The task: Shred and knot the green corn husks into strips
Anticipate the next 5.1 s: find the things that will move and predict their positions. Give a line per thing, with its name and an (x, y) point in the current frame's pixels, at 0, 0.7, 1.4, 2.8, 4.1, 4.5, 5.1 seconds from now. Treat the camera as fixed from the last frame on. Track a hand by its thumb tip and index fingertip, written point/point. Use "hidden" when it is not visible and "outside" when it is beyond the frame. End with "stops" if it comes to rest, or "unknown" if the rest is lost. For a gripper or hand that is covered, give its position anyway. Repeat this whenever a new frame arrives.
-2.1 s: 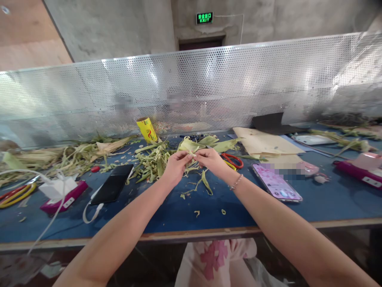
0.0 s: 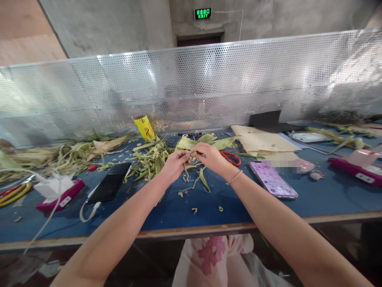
left hand: (193, 155)/(190, 156) (195, 157)/(192, 152) (187, 155)/(192, 155) (189, 154)/(190, 165) (193, 157)/(191, 155) stops

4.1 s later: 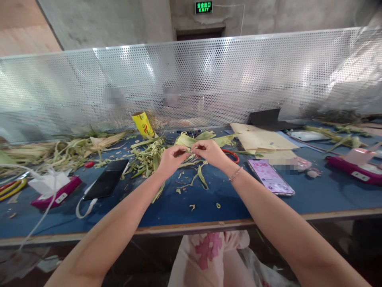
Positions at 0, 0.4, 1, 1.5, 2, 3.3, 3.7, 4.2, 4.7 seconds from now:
left hand: (191, 155)/(189, 152) (192, 155)/(189, 151) (192, 153)/(188, 152) (181, 149)/(177, 149) (173, 146)/(170, 147) (183, 150)/(177, 151) (184, 149)/(178, 150) (188, 152)/(184, 152) (189, 152)/(187, 151)

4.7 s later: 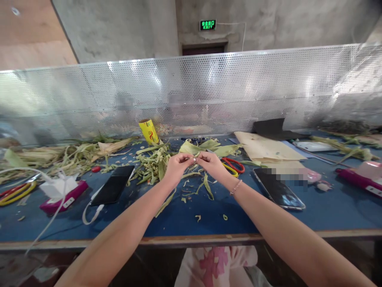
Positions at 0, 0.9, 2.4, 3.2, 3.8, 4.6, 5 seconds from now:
right hand: (196, 159)/(200, 164) (199, 158)/(197, 160) (201, 161)/(199, 166) (200, 157)/(198, 154) (203, 158)/(198, 157) (196, 159)/(196, 162) (197, 158)/(198, 162)

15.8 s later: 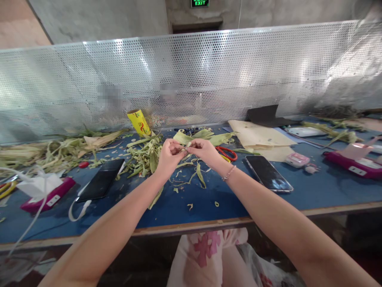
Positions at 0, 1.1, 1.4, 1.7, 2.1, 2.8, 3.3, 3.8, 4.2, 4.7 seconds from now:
left hand: (189, 153)/(179, 145) (185, 149)/(181, 146) (187, 150)/(183, 145) (187, 151)/(184, 144) (188, 152)/(180, 146) (189, 151)/(186, 142) (188, 150)/(186, 144) (190, 152)/(188, 146) stops

